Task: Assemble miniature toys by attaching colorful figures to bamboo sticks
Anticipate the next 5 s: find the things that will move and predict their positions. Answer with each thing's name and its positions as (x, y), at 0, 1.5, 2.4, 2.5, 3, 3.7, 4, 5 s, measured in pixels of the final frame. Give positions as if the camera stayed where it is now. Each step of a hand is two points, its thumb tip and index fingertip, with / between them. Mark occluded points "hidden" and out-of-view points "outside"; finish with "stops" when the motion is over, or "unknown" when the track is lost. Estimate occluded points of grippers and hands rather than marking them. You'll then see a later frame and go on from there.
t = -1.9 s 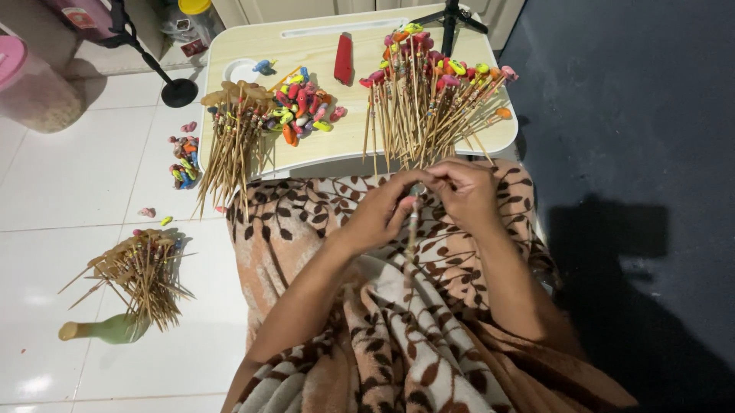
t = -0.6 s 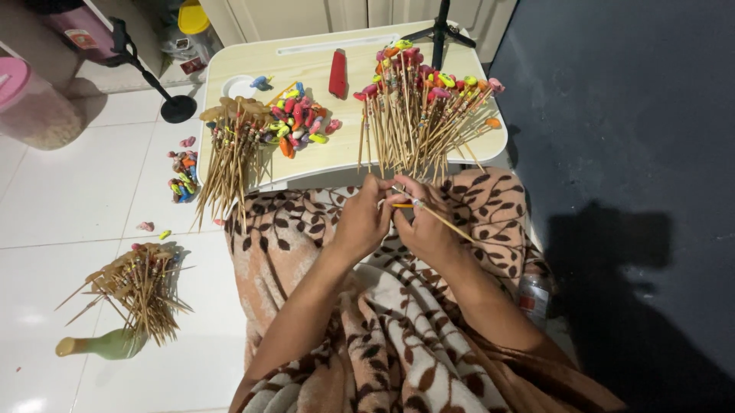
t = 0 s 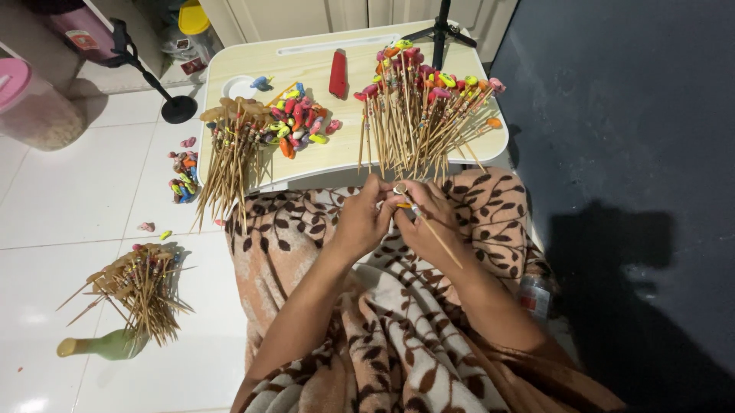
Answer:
bamboo stick with tan shoe-shaped tip: (430, 226) (391, 196) (383, 205) (385, 205) (374, 190) hidden hidden hidden
small gray and white miniature figure: (400, 188) (407, 200) (402, 211) (406, 211) (416, 199) (439, 166) (440, 167) (409, 181)
thin orange stick tool: (403, 205) (428, 196) (430, 193) (431, 190) (432, 180) (457, 158) (460, 160) (436, 183)
left hand: (401, 200)/(391, 189) (390, 192)/(387, 167) (403, 218)/(405, 201) (409, 221)/(410, 203) (411, 210)/(413, 185) (322, 136)/(345, 138) (230, 106)/(221, 88) (409, 194)/(406, 179)
right hand: (391, 203)/(393, 186) (408, 202)/(396, 185) (410, 210)/(411, 208) (409, 208)/(410, 207) (418, 199)/(418, 192) (435, 168)/(432, 165) (442, 171)/(443, 164) (411, 187)/(413, 180)

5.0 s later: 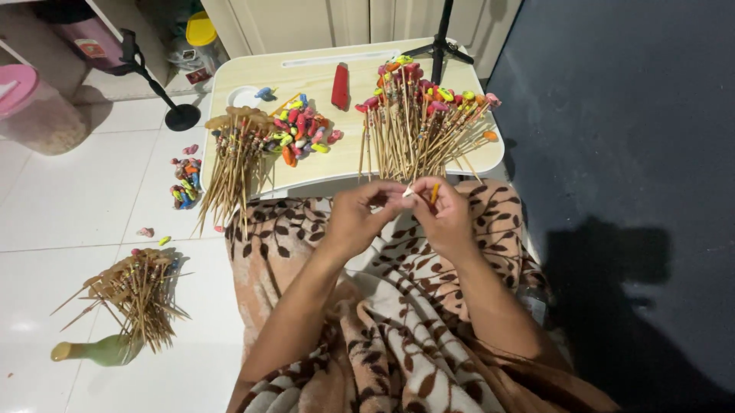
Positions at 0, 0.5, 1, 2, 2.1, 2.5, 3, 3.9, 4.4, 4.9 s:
small gray and white miniature figure: (408, 192) (408, 192) (407, 213) (411, 196) (411, 197) (414, 198) (417, 189) (410, 194) (409, 197) (399, 193)
thin orange stick tool: (434, 194) (431, 195) (430, 200) (445, 203) (448, 198) hidden hidden (440, 196) (447, 204) (436, 198)
left hand: (408, 205)/(405, 189) (404, 199)/(403, 194) (400, 216)/(388, 202) (405, 199)/(406, 194) (405, 200)/(406, 193) (404, 199)/(409, 192) (398, 195)/(400, 185) (401, 201)/(404, 191) (404, 204)/(403, 196) (392, 194)/(392, 184)
right hand: (410, 198)/(412, 191) (407, 196)/(407, 192) (415, 211)/(407, 213) (408, 210)/(412, 202) (412, 206)/(426, 197) (403, 202)/(405, 186) (417, 198)/(424, 168) (407, 201)/(414, 168) (409, 199)/(411, 192) (403, 200)/(405, 191)

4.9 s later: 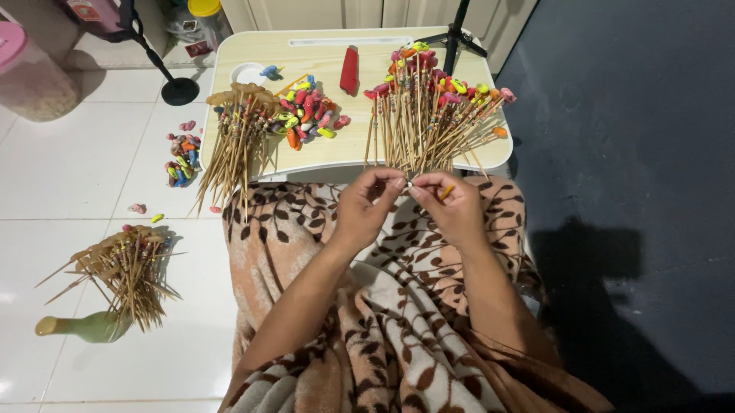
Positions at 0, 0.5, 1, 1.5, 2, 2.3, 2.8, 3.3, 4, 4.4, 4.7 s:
small gray and white miniature figure: (409, 184) (413, 182) (417, 185) (437, 177) (420, 189) (420, 193) (419, 189) (414, 182) (394, 205) stops
thin orange stick tool: (447, 192) (452, 191) (454, 195) (464, 189) (452, 201) (451, 202) (447, 200) (443, 197) hidden hidden hidden
left hand: (402, 184)/(402, 174) (407, 186)/(408, 176) (417, 195)/(410, 172) (419, 203)/(418, 197) (414, 197)/(416, 189) (417, 200)/(415, 194) (417, 198)/(416, 189) (415, 194)/(409, 178) (393, 213)/(391, 202) (392, 210)/(389, 198) (384, 209)/(386, 198)
right hand: (412, 191)/(415, 182) (422, 185)/(420, 176) (424, 189)/(423, 184) (445, 178)/(445, 177) (423, 193)/(420, 186) (426, 193)/(423, 188) (424, 187)/(420, 184) (419, 180)/(412, 175) (396, 209)/(395, 204) (401, 204)/(397, 198) (396, 203)/(396, 196)

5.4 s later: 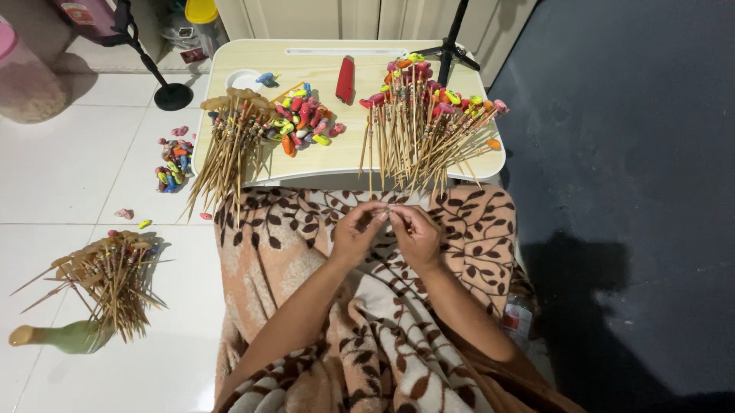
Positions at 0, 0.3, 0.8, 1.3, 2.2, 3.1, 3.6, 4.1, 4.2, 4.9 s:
small gray and white miniature figure: (388, 211) (389, 212) (387, 211) (388, 215) (391, 211) (391, 212) (393, 211) (391, 210) (391, 210) (399, 200)

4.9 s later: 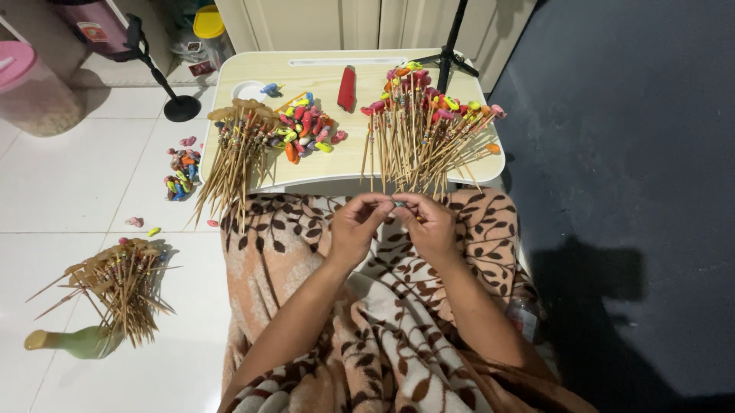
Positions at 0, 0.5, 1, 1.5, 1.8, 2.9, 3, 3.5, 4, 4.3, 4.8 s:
small gray and white miniature figure: (400, 204) (404, 199) (401, 201) (404, 200) (407, 198) (408, 196) (408, 196) (409, 193) (407, 192) stops
left hand: (389, 208)/(388, 200) (393, 204)/(389, 194) (397, 205)/(393, 193) (400, 206)/(397, 196) (399, 204)/(397, 195) (395, 201)/(394, 193) (394, 200)/(392, 193) (393, 197)/(392, 190) (396, 195)/(394, 188) (393, 194)/(391, 186) (395, 190)/(392, 181)
right hand: (395, 209)/(393, 198) (399, 202)/(398, 191) (404, 202)/(401, 197) (404, 202)/(402, 196) (402, 202)/(400, 188) (402, 201)/(402, 186) (402, 200)/(402, 185) (406, 202)/(407, 187) (403, 197)/(404, 185) stops

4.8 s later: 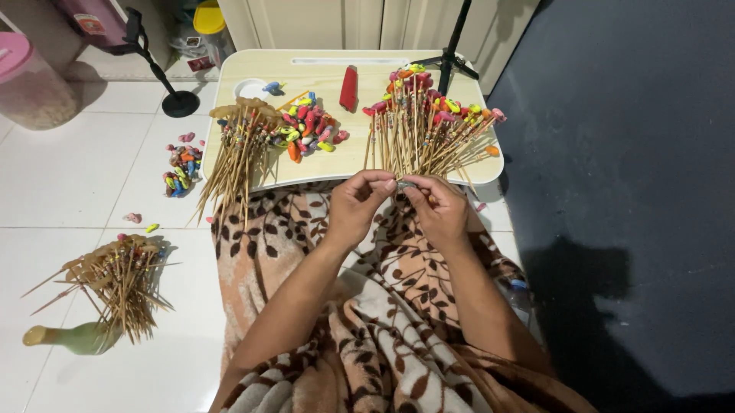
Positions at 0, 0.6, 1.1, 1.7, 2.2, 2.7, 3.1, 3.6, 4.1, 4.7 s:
small gray and white miniature figure: (404, 185) (408, 181) (412, 178) (410, 179) (405, 188) (363, 150) (334, 134) (300, 115) stops
thin orange stick tool: hidden hidden hidden (436, 195) (430, 200) (435, 193) (447, 188) (460, 177) (429, 144) (466, 136)
left hand: (395, 184)/(393, 176) (393, 184)/(391, 177) (396, 182)/(393, 176) (390, 180)/(396, 173) (391, 191)/(391, 184) (352, 155)/(351, 146) (300, 121)/(297, 119) (304, 132)/(299, 124) (315, 187)/(312, 180) (316, 189)/(310, 177)
right hand: (404, 188)/(404, 178) (405, 188)/(406, 173) (405, 187)/(410, 172) (407, 182)/(407, 171) (405, 191)/(402, 183) (412, 185)/(415, 165) (422, 179)/(427, 160) (434, 168)/(443, 154) (419, 147)/(420, 142) (452, 138)/(451, 126)

